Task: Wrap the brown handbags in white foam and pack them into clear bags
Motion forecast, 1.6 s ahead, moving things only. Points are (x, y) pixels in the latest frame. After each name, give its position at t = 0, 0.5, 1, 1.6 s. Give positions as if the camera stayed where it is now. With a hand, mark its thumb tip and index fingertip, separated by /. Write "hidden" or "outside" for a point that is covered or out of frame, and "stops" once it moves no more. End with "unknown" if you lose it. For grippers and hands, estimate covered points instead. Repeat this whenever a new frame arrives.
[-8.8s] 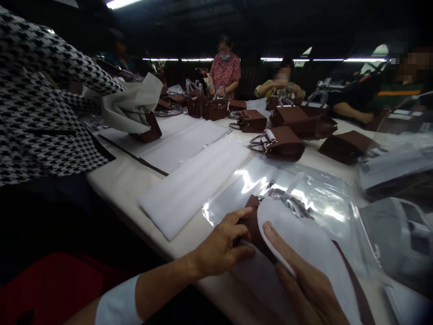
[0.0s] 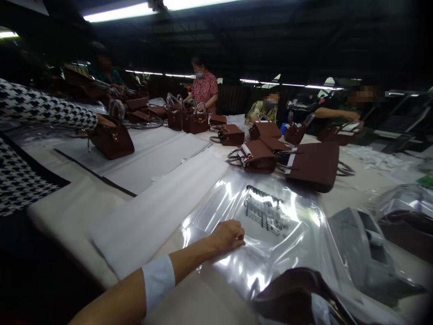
clear printed plastic bag: (260, 235) (261, 226) (265, 232) (262, 228)
left hand: (245, 245)/(241, 242) (267, 224)/(261, 225) (237, 219)/(234, 226) (274, 241)/(270, 243)

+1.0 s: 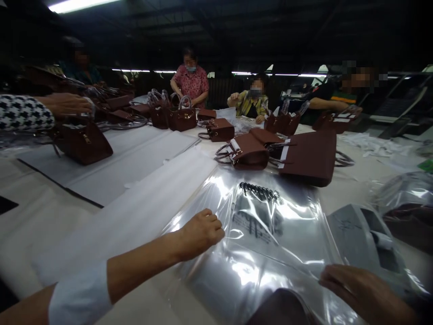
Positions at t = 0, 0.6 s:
left hand: (219, 231)/(215, 240) (265, 254)/(259, 257)
right hand: (317, 281)/(329, 289) (320, 272)/(330, 276)

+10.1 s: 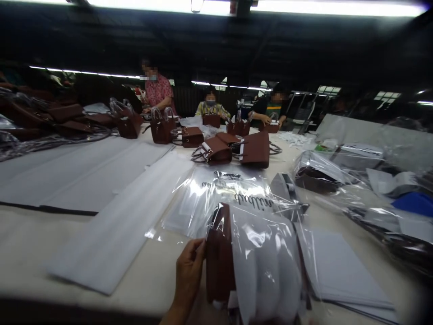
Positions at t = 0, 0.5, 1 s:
brown handbag: (247, 257) (241, 239) (236, 221)
white foam sheet: (264, 266) (252, 243) (242, 222)
clear printed plastic bag: (257, 248) (245, 232) (234, 217)

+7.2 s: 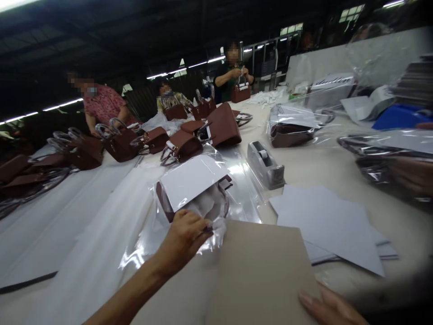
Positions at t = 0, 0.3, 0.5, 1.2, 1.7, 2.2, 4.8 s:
brown handbag: (191, 195) (197, 187) (198, 186) (198, 180) (192, 177) (185, 180) (252, 161)
white foam sheet: (205, 200) (206, 192) (207, 190) (200, 180) (194, 177) (190, 183) (263, 107)
clear printed plastic bag: (191, 199) (197, 195) (198, 192) (201, 191) (196, 187) (189, 189) (256, 148)
white and tan cardboard sheet: (191, 180) (195, 174) (194, 173) (193, 166) (184, 163) (178, 167) (281, 173)
white and tan cardboard sheet: hidden (258, 259) (247, 226) (214, 206) (208, 201) (200, 191) hidden
left hand: (212, 231)/(212, 231) (203, 217)/(206, 216) (205, 216)/(206, 216) (194, 204)/(191, 200) (181, 195)/(180, 186) (182, 206)/(182, 187) unknown

